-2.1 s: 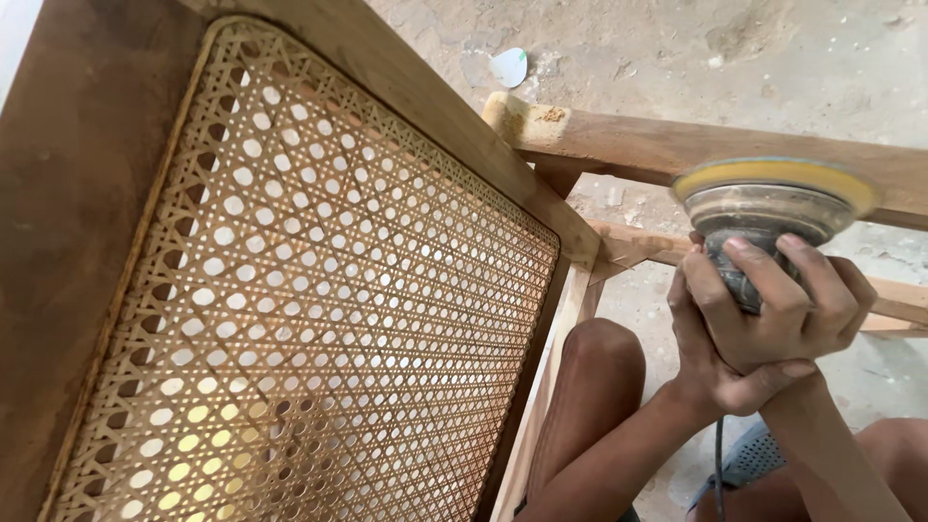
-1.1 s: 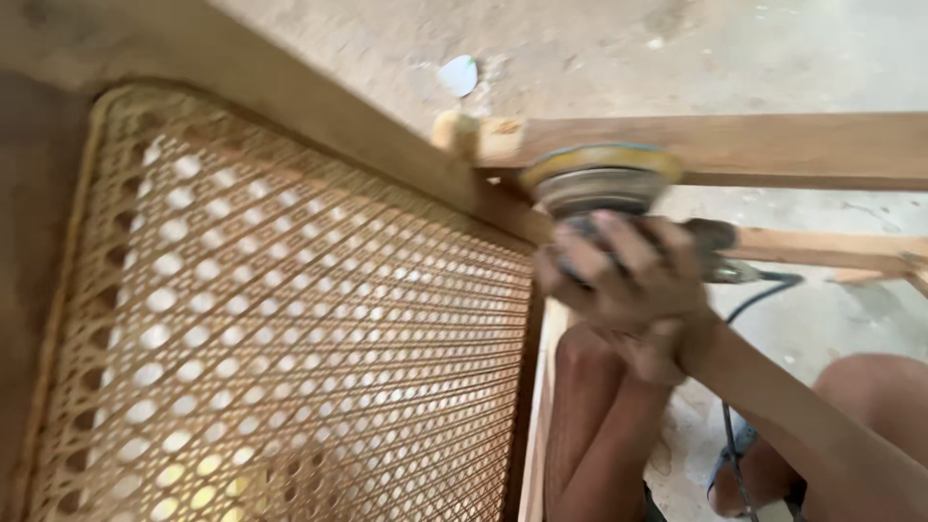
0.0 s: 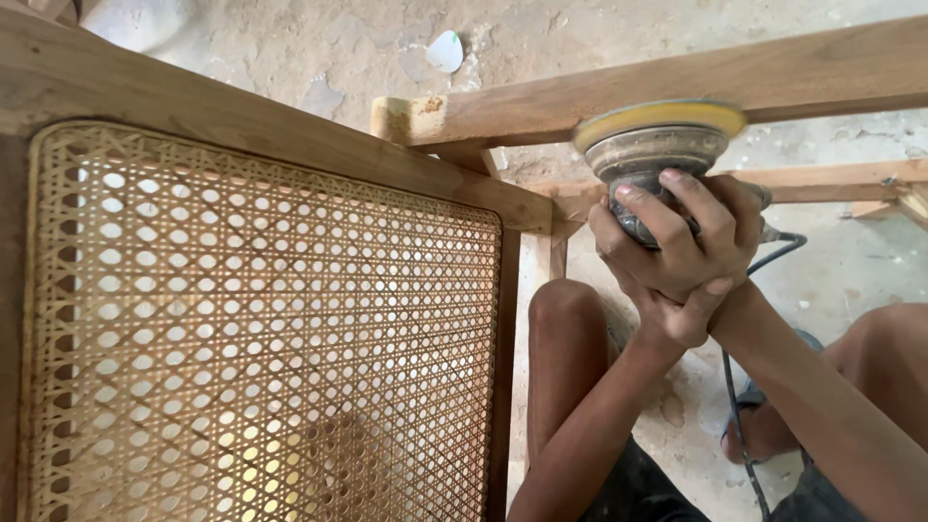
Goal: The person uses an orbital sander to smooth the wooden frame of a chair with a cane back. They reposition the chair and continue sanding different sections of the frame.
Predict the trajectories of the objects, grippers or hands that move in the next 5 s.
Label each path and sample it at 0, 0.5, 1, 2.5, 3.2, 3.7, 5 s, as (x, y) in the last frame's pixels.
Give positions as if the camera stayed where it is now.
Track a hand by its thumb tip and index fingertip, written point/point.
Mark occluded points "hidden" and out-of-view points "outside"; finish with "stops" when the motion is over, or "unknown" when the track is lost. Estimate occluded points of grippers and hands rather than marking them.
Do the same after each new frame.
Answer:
orbital sander with yellow pad: (655, 167) (750, 167) (611, 167) (596, 167) (719, 179) (828, 159) outside
left hand: (731, 279)/(614, 217) (764, 270)/(687, 216) (625, 200)/(638, 182) (611, 199)/(620, 192) (748, 214)/(760, 204) (846, 206)/(882, 189) outside
right hand: (610, 222)/(602, 220) (681, 213)/(678, 224) (578, 205)/(555, 213) (571, 205)/(555, 217) (701, 192)/(698, 226) (772, 186)/(791, 221) outside

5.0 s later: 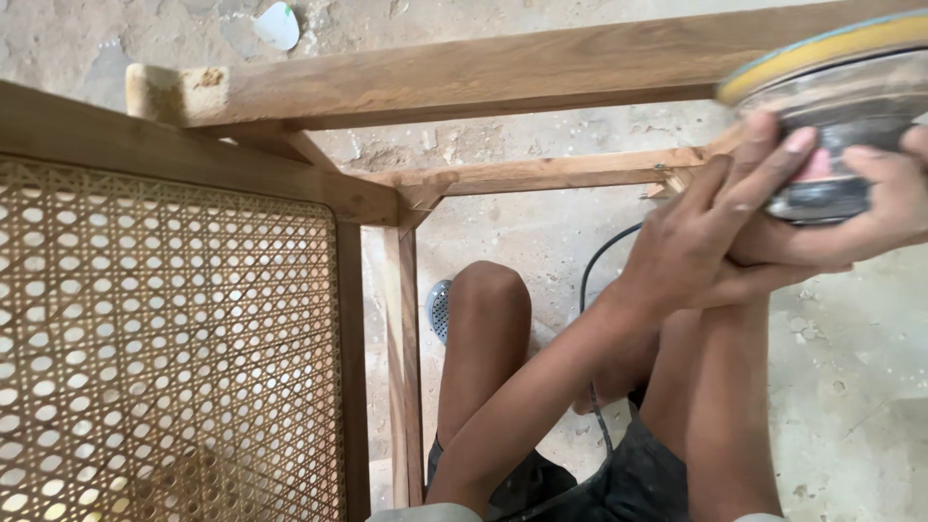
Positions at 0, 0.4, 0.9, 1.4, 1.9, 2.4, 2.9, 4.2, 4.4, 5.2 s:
orbital sander with yellow pad: (834, 128) (568, 140) (469, 127) (366, 137) (374, 145) (489, 134) (601, 152) (472, 162) (457, 167) (423, 191)
left hand: (803, 282)/(771, 168) (606, 265)/(521, 172) (532, 261)/(432, 177) (427, 190)/(436, 161) (448, 184)/(445, 168) (568, 235)/(451, 173) (667, 283)/(574, 190) (523, 164)/(458, 163) (505, 169)/(446, 171) (442, 194)/(420, 198)
right hand: (770, 128)/(849, 152) (508, 166)/(520, 197) (427, 168)/(417, 199) (332, 195)/(303, 211) (333, 198)/(304, 211) (474, 180)/(459, 190) (570, 186)/(577, 193) (467, 162)/(474, 130) (454, 168)/(460, 139) (434, 192)/(441, 160)

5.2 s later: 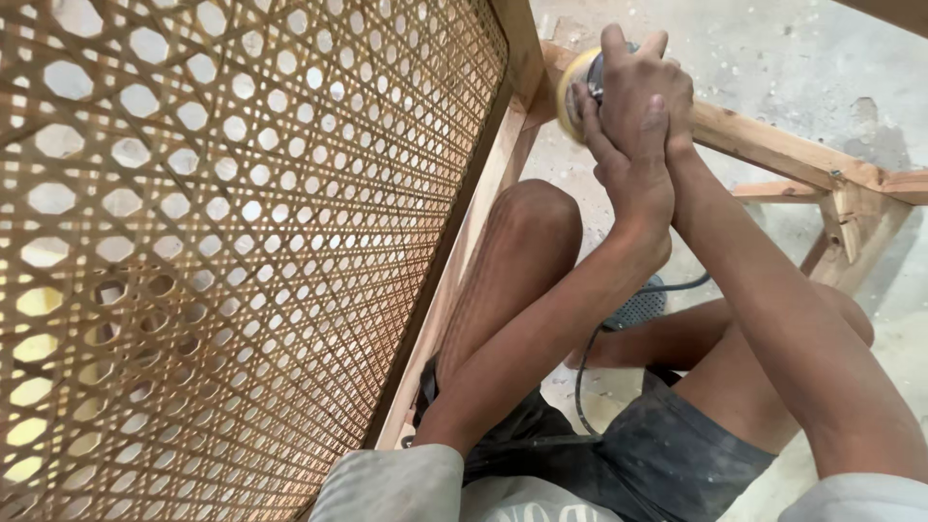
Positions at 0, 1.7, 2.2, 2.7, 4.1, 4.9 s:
orbital sander with yellow pad: (592, 87) hidden (530, 156) (520, 166) (475, 258) (449, 299)
left hand: (657, 102)/(583, 94) (448, 387)/(442, 366) (414, 401)/(400, 386) (416, 389)/(411, 399) (422, 371)/(405, 380) (422, 362)/(402, 375)

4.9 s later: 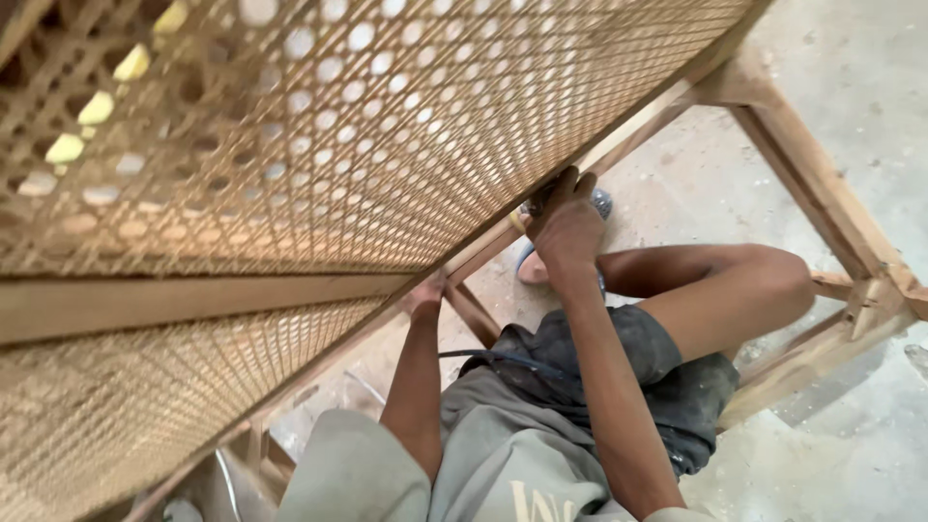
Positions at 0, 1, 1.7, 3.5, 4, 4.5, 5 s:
orbital sander with yellow pad: (539, 203) (492, 250) (706, 156) hidden hidden hidden hidden
left hand: (442, 263)/(414, 268) (424, 324)/(431, 318) (510, 298)/(520, 283) outside outside outside outside
right hand: (524, 215)/(573, 177) (500, 267)/(520, 210) (673, 173)/(749, 151) unknown

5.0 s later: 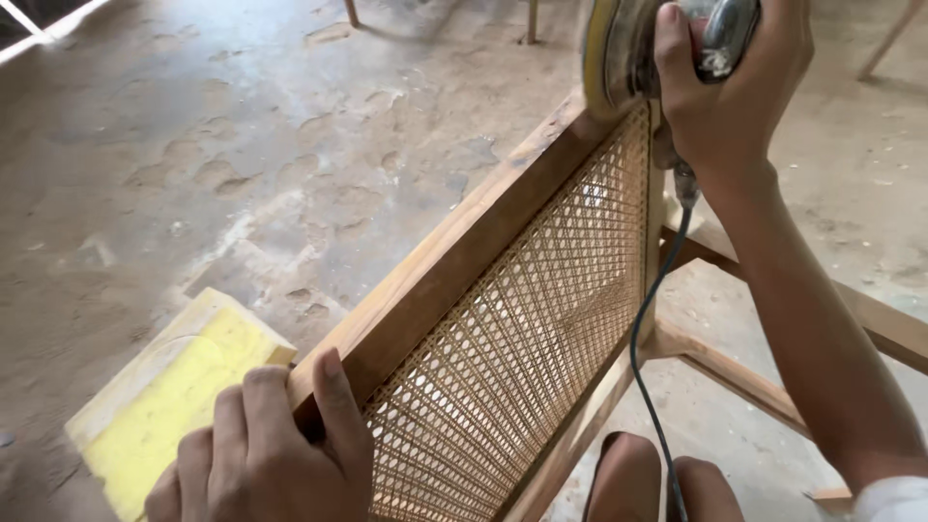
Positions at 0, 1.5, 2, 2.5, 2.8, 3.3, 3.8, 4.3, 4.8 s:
orbital sander with yellow pad: (660, 43) (552, 161) (566, 136) (491, 221) (585, 126) (506, 199) (556, 166) (508, 201) (596, 120)
left hand: (319, 363)/(273, 386) (315, 354)/(271, 374) (316, 356)/(281, 368) (311, 366)/(283, 366) (311, 359)/(285, 367) (324, 366)/(287, 360) (323, 364)/(290, 361) stops
right hand: (682, 24)/(716, 1) (554, 149)/(603, 129) (579, 140)/(620, 116) (485, 232)/(537, 193) (597, 140)/(635, 121) (519, 211)/(561, 180) (574, 179)/(606, 153) (515, 206)/(560, 171) (619, 124)/(649, 108)

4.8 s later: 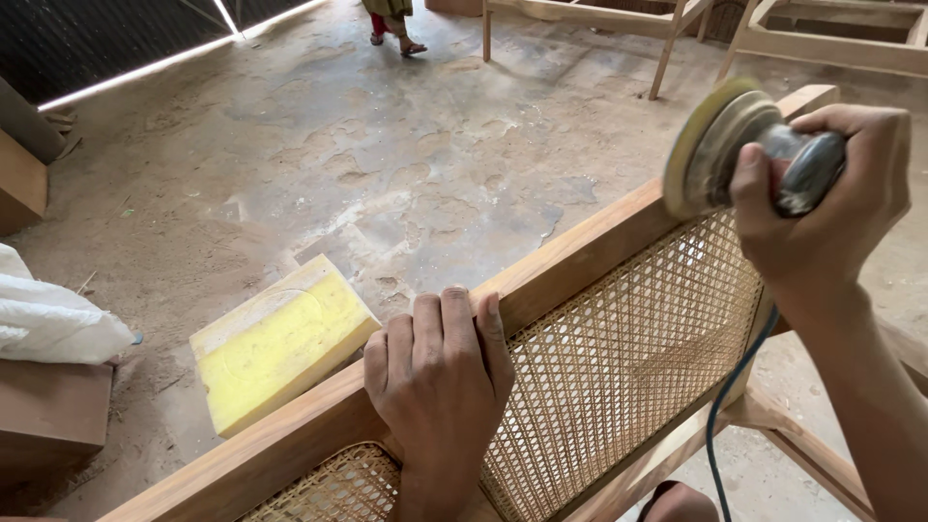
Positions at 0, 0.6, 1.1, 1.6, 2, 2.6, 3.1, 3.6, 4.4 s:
orbital sander with yellow pad: (751, 157) (681, 198) (773, 136) (685, 191) (700, 166) (771, 123) (706, 174) (612, 229) (765, 143)
left hand: (483, 297)/(452, 298) (491, 295)/(449, 290) (521, 303)/(446, 299) (508, 306)/(446, 288) (499, 301)/(445, 292) (484, 295)/(442, 296) (469, 296)/(442, 291) (466, 290)/(443, 293) (459, 296)/(435, 300)
right hand: (773, 163)/(809, 152) (681, 206)/(733, 182) (792, 150)/(824, 139) (683, 194)/(735, 178) (693, 169)/(754, 154) (778, 117)/(831, 105) (711, 171)/(763, 154) (599, 252)/(658, 222) (766, 143)/(822, 129)

